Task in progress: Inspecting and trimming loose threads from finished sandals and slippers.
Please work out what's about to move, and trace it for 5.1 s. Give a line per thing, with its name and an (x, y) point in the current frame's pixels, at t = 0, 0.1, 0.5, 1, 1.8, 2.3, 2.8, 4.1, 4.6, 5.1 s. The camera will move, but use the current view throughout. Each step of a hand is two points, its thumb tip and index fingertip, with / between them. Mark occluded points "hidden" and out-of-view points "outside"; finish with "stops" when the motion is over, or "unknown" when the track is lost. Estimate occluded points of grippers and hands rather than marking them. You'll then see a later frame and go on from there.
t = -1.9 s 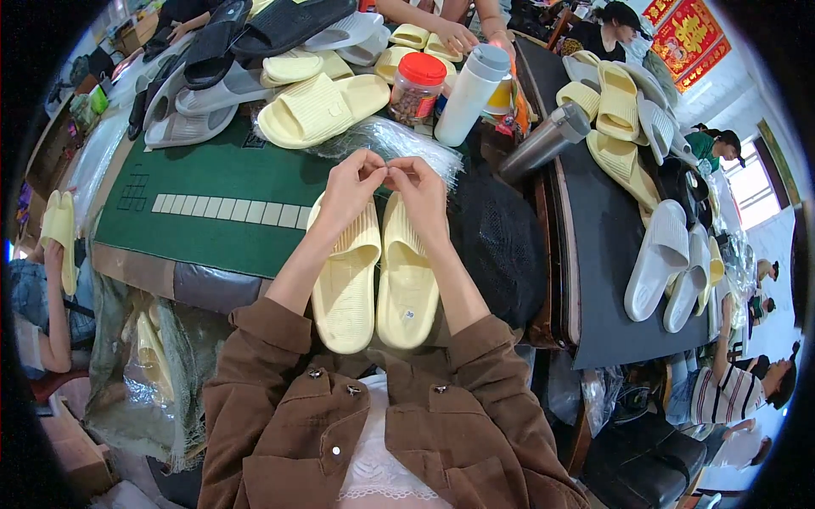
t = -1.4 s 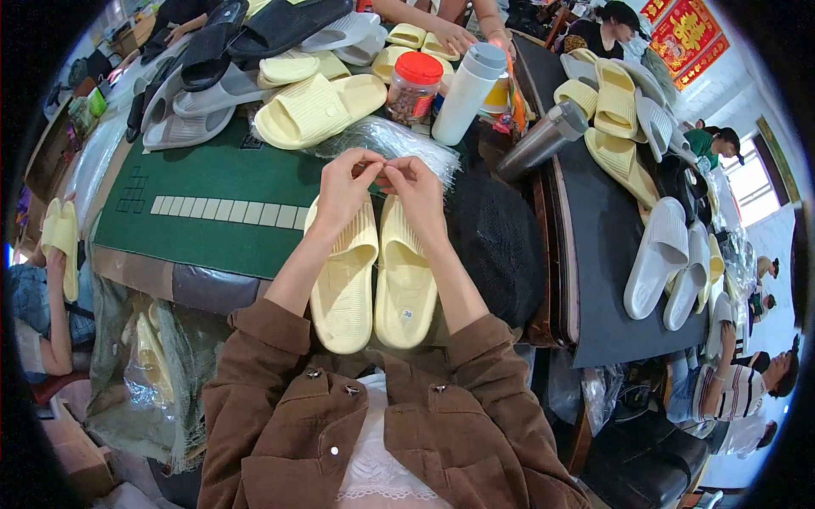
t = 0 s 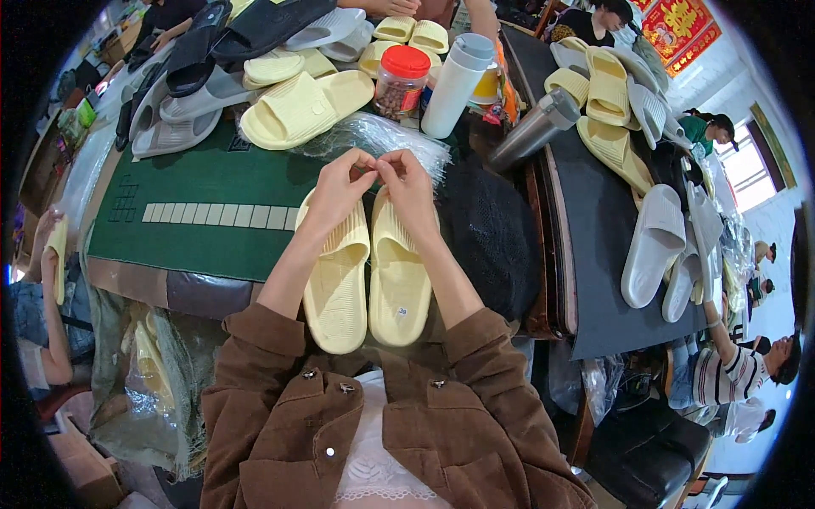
left hand: (373, 172)/(371, 167) (372, 172)/(371, 168) (363, 162)/(357, 161) (369, 171)/(366, 168) (361, 157)/(360, 154) (357, 153)/(351, 139) (366, 161)/(362, 142) (367, 172)/(375, 169) stops
right hand: (380, 164)/(380, 164) (379, 164)/(380, 163) (376, 165)/(377, 164) (378, 166)/(376, 164) (377, 168)/(373, 163) (387, 162)/(391, 149) (375, 163)/(373, 157) (687, 278)/(671, 267) (662, 252)/(662, 256) (654, 261)/(658, 261)

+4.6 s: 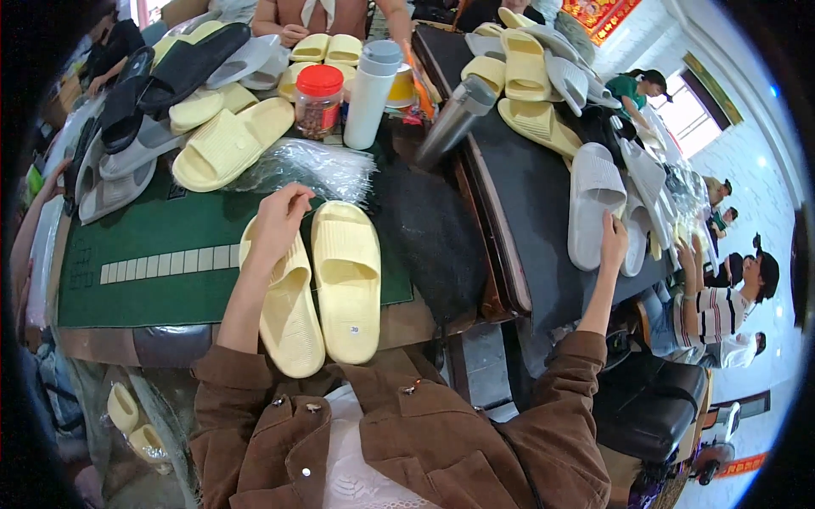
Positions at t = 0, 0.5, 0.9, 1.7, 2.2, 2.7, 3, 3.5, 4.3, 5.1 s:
yellow slipper (left foot): (288, 303) (288, 303) (288, 303) (288, 303) (288, 303) (288, 303) (288, 303) (288, 303) (262, 281) (77, 298)
yellow slipper (right foot): (346, 281) (346, 281) (346, 281) (346, 281) (346, 281) (346, 281) (346, 281) (346, 281) (325, 275) (105, 269)
light gray slipper (left foot): (595, 204) (587, 207) (578, 199) (528, 245) (524, 247) (524, 247) (525, 246) (524, 245) (518, 255) (518, 256)
light gray slipper (right foot): (634, 232) (634, 232) (634, 232) (634, 232) (634, 232) (578, 231) (559, 207) (562, 208) (548, 211) (550, 210)
left hand: (305, 198)/(309, 194) (300, 198)/(306, 193) (297, 196)/(303, 194) (299, 198)/(305, 193) (301, 197)/(305, 194) (302, 198)/(307, 194) (304, 198)/(308, 194) (301, 234)/(306, 224) (321, 310)/(302, 270) (88, 287)/(88, 270)
right hand: (607, 212)/(608, 216) (600, 222)/(604, 221) (596, 196)/(598, 191) (568, 221)/(566, 207) (600, 236)/(612, 224) (583, 251)/(597, 222) (563, 235)/(569, 206) (551, 235)/(560, 202) (550, 245)/(551, 212) (553, 238)/(550, 209)

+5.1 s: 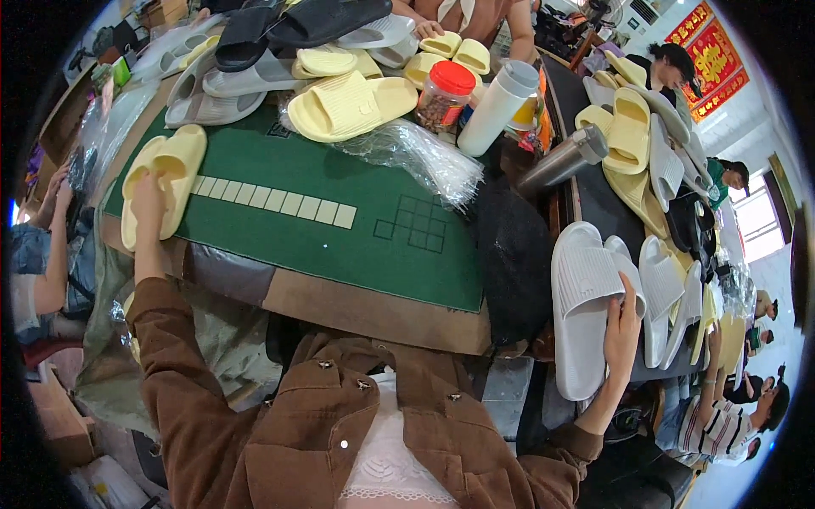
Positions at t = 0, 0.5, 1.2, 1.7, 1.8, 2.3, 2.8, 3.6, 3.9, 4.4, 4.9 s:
light gray slipper (left foot): (583, 307) (537, 274) (360, 231) (339, 215) (343, 216) (341, 218) (350, 231) (353, 240) stops
light gray slipper (right foot): (627, 274) (589, 240) (430, 236) (428, 256) stops
thin clear plastic tie: hidden hidden hidden hidden hidden hidden hidden (432, 207) (421, 253) hidden hidden
left hand: (153, 185)/(159, 170) (185, 179)/(181, 158) (338, 220)/(336, 182) (378, 246)/(386, 199) (383, 251)/(397, 203) (381, 250)/(397, 206) (391, 266)/(410, 224) (384, 253)/(400, 219) (397, 269)/(409, 258) (342, 298)/(353, 291) (362, 293)/(363, 267)
right hand: (618, 300)/(625, 272) (594, 269)/(597, 225) (392, 215)/(409, 191) (530, 85)/(492, 59) (735, 121)/(706, 53) (463, 195)/(476, 187) (459, 194)/(465, 183) (450, 218)/(444, 204) (465, 252)/(450, 237) (531, 253)/(545, 233) (423, 268)/(422, 257)

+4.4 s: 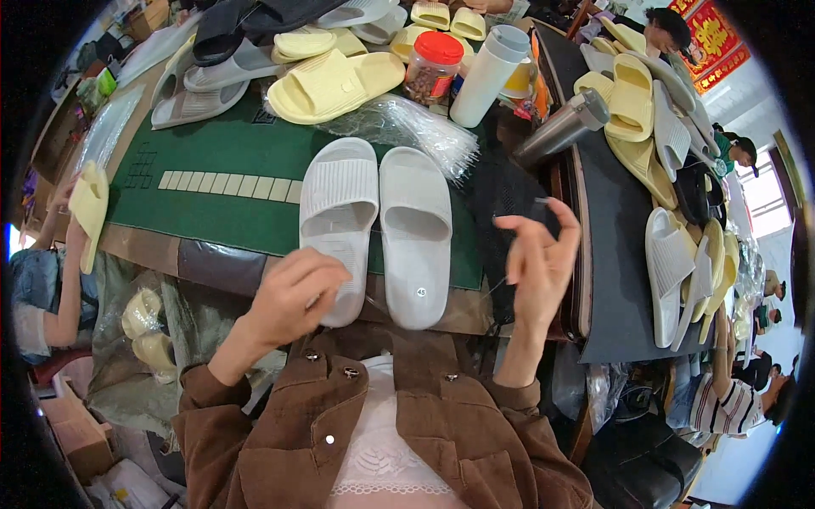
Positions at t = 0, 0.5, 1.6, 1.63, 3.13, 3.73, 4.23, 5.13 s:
light gray slipper (left foot): (337, 227) (337, 227) (340, 225) (339, 225) (345, 223) (344, 241) stops
thin clear plastic tie: hidden hidden hidden hidden (372, 141) (402, 134) stops
left hand: (333, 284)/(342, 276) (355, 277)/(354, 250) (391, 229)/(370, 206) (391, 230)/(370, 207) (393, 240)/(373, 208) (395, 144)/(395, 139) stops
right hand: (530, 226)/(545, 204) (418, 246)/(416, 235) (403, 224)/(404, 218) (407, 215)/(407, 210) (374, 144)/(372, 138) (408, 132)/(407, 132) stops

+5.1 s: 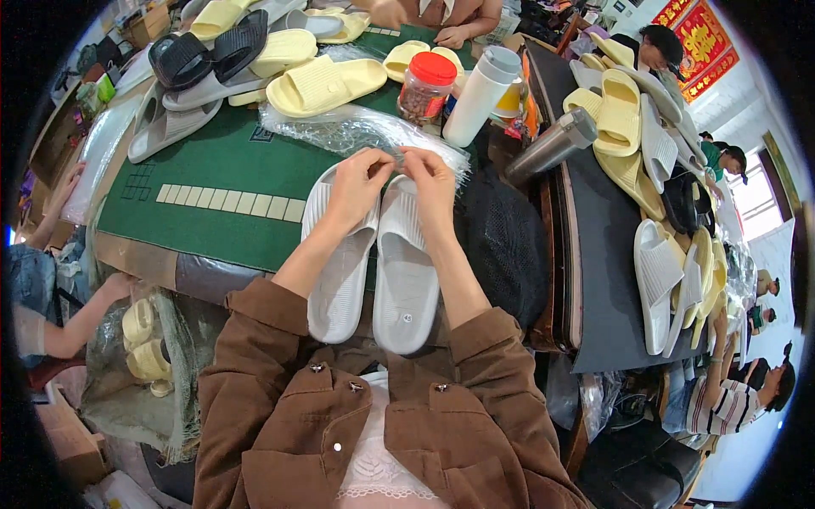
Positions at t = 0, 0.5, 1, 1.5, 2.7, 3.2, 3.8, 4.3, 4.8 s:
gray ribbed slipper (left foot): (657, 284) (657, 284) (657, 284) (657, 284) (657, 284) (657, 284) (657, 284) (648, 274) (639, 282)
gray ribbed slipper (right foot): (686, 294) (686, 294) (686, 294) (686, 294) (686, 294) (686, 294) (692, 283) (681, 265) (671, 269)
left hand: (391, 164)/(391, 161) (393, 169)/(393, 166) (390, 171)/(391, 166) (393, 172)/(393, 168) (385, 167)/(391, 166) (387, 170)/(390, 163) (388, 170)/(391, 167) (384, 170)/(387, 166) (380, 251)/(391, 233)
right hand: (408, 155)/(403, 150) (415, 153)/(404, 150) (422, 151)/(411, 147) (411, 155)/(402, 148) (466, 167)/(428, 152) (684, 293)/(673, 269) (680, 292)/(694, 278) (668, 276)/(670, 254) (671, 289)/(682, 269)

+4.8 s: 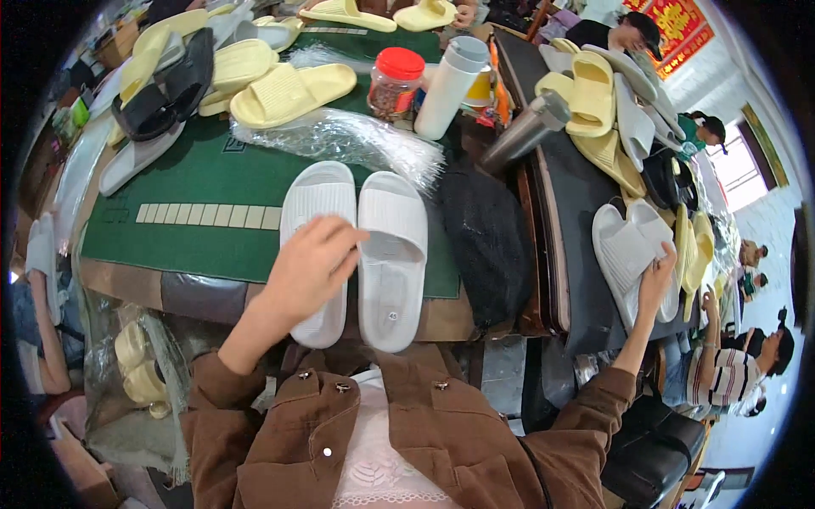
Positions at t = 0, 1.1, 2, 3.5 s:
light gray slipper (left foot): (318, 242) (119, 235) (97, 257) (97, 257)
light gray slipper (right foot): (391, 260) (163, 228) (124, 237) (124, 237)
gray ribbed slipper (left foot): (621, 258) (597, 277) (378, 233) (322, 267)
gray ribbed slipper (right foot): (655, 242) (627, 235) (426, 158) (388, 267)
left hand: (353, 252)/(362, 233) (138, 236)/(139, 220) (213, 218)/(211, 194) (313, 246)/(317, 207)
right hand: (657, 263)/(666, 242) (636, 271)/(635, 245) (435, 191)/(428, 160) (611, 93)/(600, 54)

